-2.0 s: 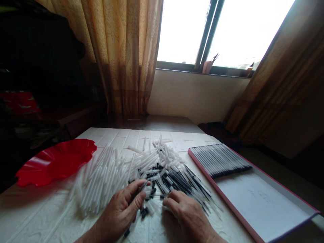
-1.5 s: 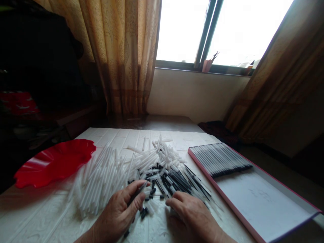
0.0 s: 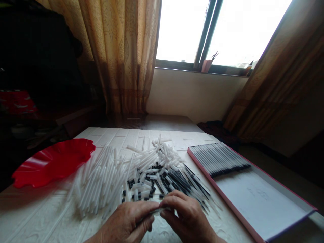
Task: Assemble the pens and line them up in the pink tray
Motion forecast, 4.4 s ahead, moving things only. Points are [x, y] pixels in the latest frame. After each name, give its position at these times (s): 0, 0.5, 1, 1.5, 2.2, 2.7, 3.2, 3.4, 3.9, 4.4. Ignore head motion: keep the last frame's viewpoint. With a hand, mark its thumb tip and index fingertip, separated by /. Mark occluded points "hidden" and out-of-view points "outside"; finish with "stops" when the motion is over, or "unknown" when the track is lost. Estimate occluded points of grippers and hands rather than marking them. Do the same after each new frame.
translucent pen with black end: [151, 212] [152, 213] [155, 212] [157, 214] [157, 218] [157, 213] [164, 196] [166, 196] [170, 198] [182, 190]
left hand: [151, 218]/[166, 211] [152, 220]/[158, 220] [152, 214]/[149, 226] [150, 218]/[148, 226] unknown
right hand: [164, 210]/[159, 209] [163, 214]/[155, 210] [162, 213]/[158, 212] [161, 216]/[160, 229] [160, 219]/[161, 231] [159, 217]/[157, 225] [171, 193]/[172, 195] [175, 188]/[172, 189] [162, 207]/[157, 205] [178, 193]/[172, 182]

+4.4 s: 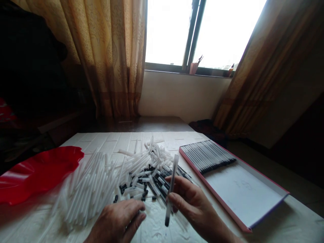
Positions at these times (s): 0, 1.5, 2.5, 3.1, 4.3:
translucent pen with black end: [172, 190] [223, 196] [216, 190] [216, 189] hidden
left hand: [143, 214]/[145, 213] [140, 214]/[145, 215] [140, 212]/[144, 215] [141, 213]/[144, 216] [135, 201]/[137, 199]
right hand: [167, 194]/[162, 183] [222, 192]/[210, 184] [217, 188]/[205, 179] [217, 191]/[206, 181] [208, 179]/[202, 176]

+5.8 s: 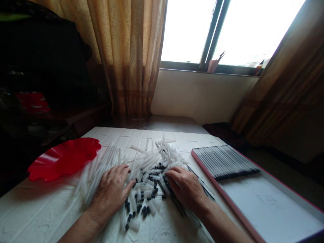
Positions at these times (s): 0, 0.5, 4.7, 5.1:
left hand: [131, 179]/[130, 172] [125, 173]/[127, 173] [144, 190]/[150, 181] [144, 187]/[149, 179]
right hand: [168, 175]/[164, 179] [173, 171]/[168, 172] [164, 190]/[158, 184] [169, 198]/[167, 199]

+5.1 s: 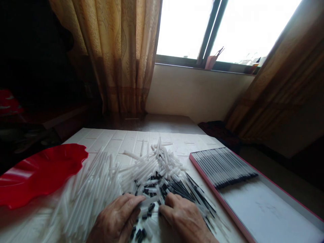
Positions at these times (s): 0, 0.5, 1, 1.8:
translucent pen barrel: [147, 202] [148, 204] [149, 206] [151, 209]
right hand: [167, 212]/[166, 216] [168, 198]/[162, 194] [164, 203]/[159, 201] [165, 205]/[163, 210]

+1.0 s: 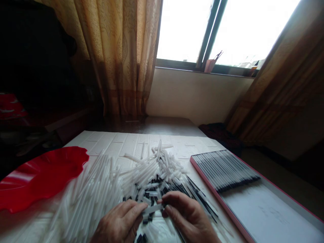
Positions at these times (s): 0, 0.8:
right hand: [165, 207]/[160, 205] [166, 209]/[164, 214]

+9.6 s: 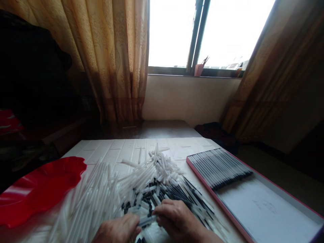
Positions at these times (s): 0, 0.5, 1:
translucent pen barrel: [145, 221] [145, 223] [147, 212]
right hand: [156, 218]/[151, 222] [157, 220]/[152, 224] [147, 219]/[148, 215]

